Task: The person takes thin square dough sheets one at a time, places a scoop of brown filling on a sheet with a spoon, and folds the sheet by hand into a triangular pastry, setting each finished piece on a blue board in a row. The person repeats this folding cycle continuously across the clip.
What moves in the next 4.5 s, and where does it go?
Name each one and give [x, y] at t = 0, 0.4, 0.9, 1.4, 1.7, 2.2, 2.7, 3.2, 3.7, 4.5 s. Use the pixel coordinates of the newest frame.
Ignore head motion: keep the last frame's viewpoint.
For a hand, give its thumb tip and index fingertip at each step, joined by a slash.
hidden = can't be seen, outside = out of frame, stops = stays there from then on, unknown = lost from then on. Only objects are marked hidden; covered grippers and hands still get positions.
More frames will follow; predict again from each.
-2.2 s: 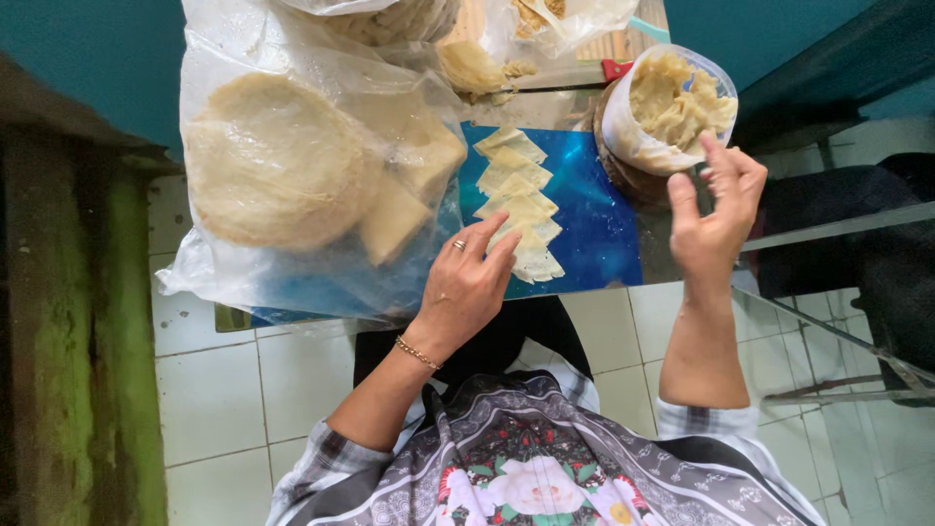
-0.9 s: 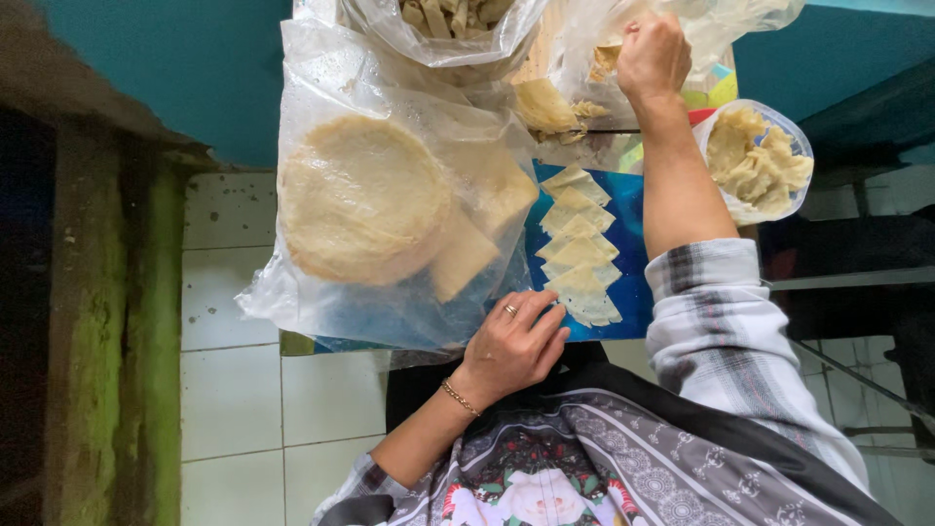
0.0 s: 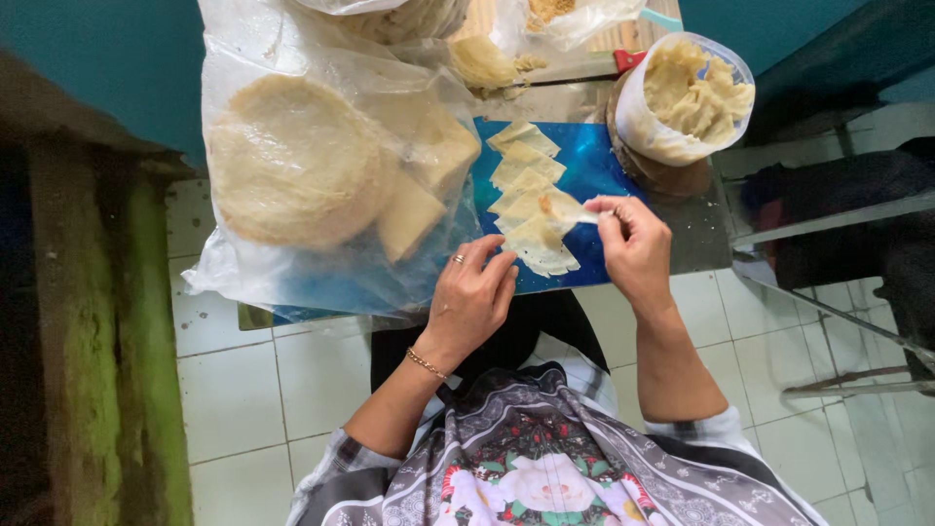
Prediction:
white plastic spoon: [568, 210] [555, 244] [574, 201] outside hidden hidden hidden hidden hidden hidden
thin dough sheet: [545, 251] [545, 251] [545, 251] [545, 251] [545, 251] [537, 253] [533, 261] [532, 256] [530, 255] [531, 270]
left hand: [514, 273]/[512, 256] [516, 271]/[530, 246] [502, 266]/[505, 248] [515, 261]/[508, 251] [515, 261]/[507, 246] [512, 259]/[506, 241] [505, 267]/[504, 253] [524, 283]/[521, 269] [513, 287]/[522, 272] [526, 295]/[524, 287]
right hand: [607, 208]/[593, 200] [591, 264]/[576, 243] [611, 211]/[606, 196] [571, 45]/[575, 29] [572, 264]/[589, 249] [554, 274]/[569, 257] [556, 274]/[570, 263] [538, 292]/[553, 253] [535, 282]/[527, 268] [534, 286]/[539, 280]

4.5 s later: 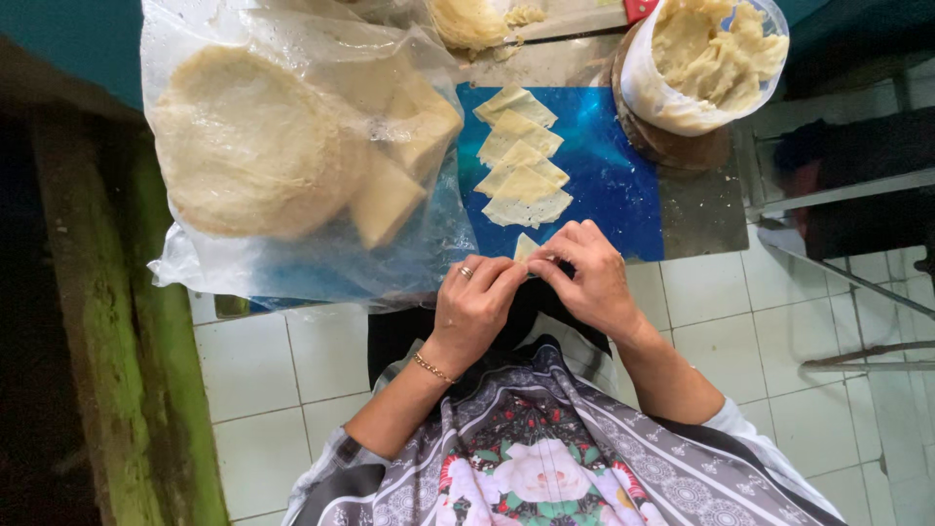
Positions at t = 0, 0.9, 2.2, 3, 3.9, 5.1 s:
left hand: [523, 275]/[521, 267] [517, 265]/[519, 262] [516, 259]/[514, 248] [520, 256]/[510, 260] outside [521, 227]/[512, 214]
right hand: [533, 264]/[538, 258] [657, 166]/[676, 131] [538, 254]/[536, 245] [527, 264]/[532, 251] [679, 135]/[683, 121] outside

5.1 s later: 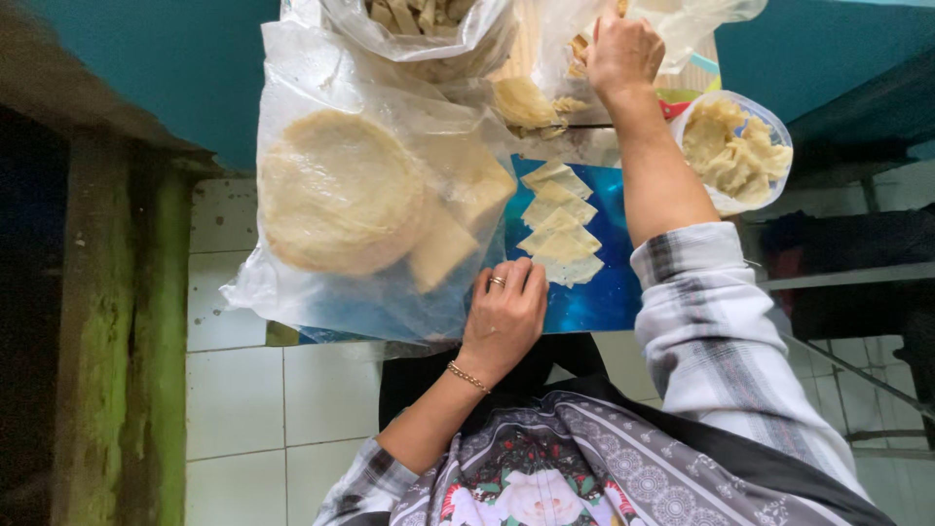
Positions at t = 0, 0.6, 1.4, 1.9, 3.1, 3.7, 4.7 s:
white plastic spoon: [619, 9] [615, 27] [604, 150] [577, 254] [613, 55] [594, 64] hidden
left hand: [544, 284]/[537, 272] [551, 287]/[543, 275] [532, 281]/[532, 269] [536, 277]/[554, 257] [534, 286]/[532, 272] [535, 275]/[525, 269] [521, 261]/[526, 250]
right hand: [594, 38]/[606, 28] [636, 20]/[633, 25] [627, 156]/[618, 156] [597, 260]/[587, 245] [622, 69]/[621, 61] [590, 261]/[602, 252] [558, 277]/[550, 261]

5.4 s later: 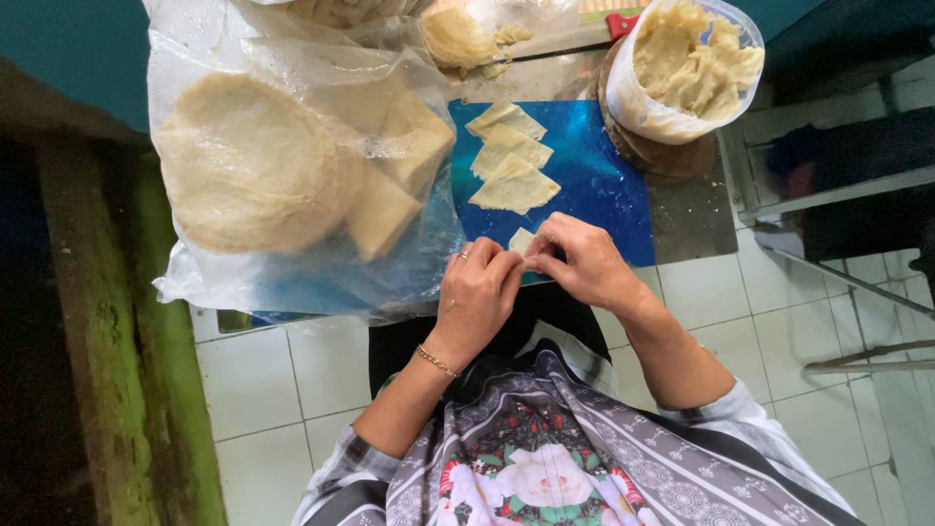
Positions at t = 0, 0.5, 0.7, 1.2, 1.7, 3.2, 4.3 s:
left hand: [520, 267]/[515, 265] [517, 277]/[518, 267] [517, 266]/[514, 264] [518, 265]/[516, 261] [506, 260]/[516, 249] [529, 260]/[539, 231] [517, 256]/[529, 231]
right hand: [533, 261]/[536, 254] [528, 266]/[532, 258] [529, 260]/[532, 251] [529, 254]/[537, 250] [536, 253]/[533, 238] [575, 2]/outside outside

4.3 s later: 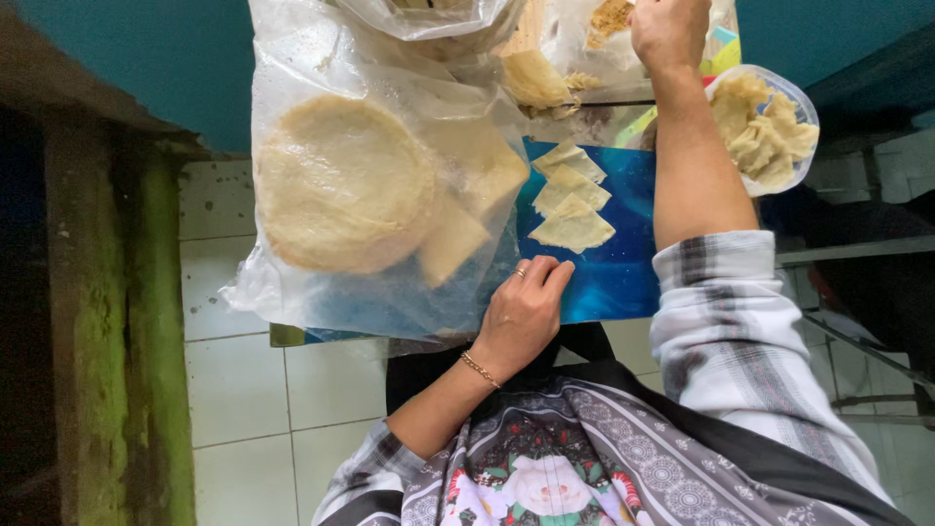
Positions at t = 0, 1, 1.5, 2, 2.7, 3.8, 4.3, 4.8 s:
white plastic spoon: hidden [584, 216] [614, 159] [617, 11] stops
thin dough sheet: [571, 226] [571, 226] [571, 226] [571, 226] [575, 227] [578, 271] [570, 272] [578, 297]
thin dough sheet: [570, 194] [570, 194] [570, 194] [570, 194] [570, 194] [568, 236] stops
left hand: [551, 288]/[567, 266] [530, 241]/[554, 221] [524, 244]/[537, 219] [545, 237]/[537, 230] [550, 234]/[548, 220] [562, 274]/[556, 269] [538, 248]/[546, 240] [535, 242]/[550, 230]
right hand: outside/[642, 6] [614, 232]/[606, 218] [642, 174]/[640, 171] unknown

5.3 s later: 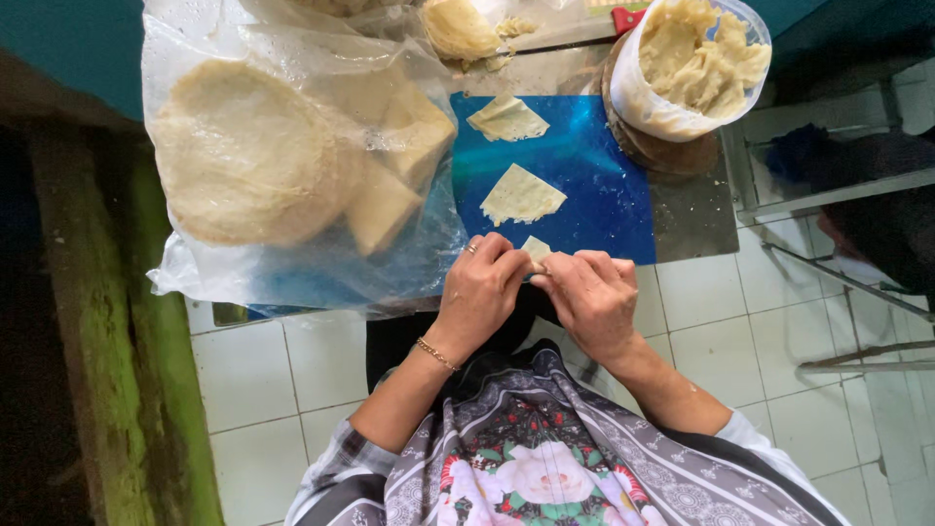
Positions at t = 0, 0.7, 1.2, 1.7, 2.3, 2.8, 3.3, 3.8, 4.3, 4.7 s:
white plastic spoon: outside outside outside outside outside outside outside outside outside [557, 63]
left hand: [525, 267]/[523, 264] [529, 262]/[530, 260] [522, 265]/[531, 258] [527, 267]/[533, 259] [526, 265]/[524, 239] [524, 245]/[523, 223] [522, 222]/[520, 218] [535, 228]/[527, 227] [530, 223]/[523, 221] [505, 204]/[508, 190]
right hand: [540, 275]/[545, 263] [543, 267]/[550, 259] [670, 125]/[692, 102] [571, 251]/[531, 240] [545, 258]/[548, 250] [554, 208]/[551, 183] outside outside outside [589, 73]/[581, 59]

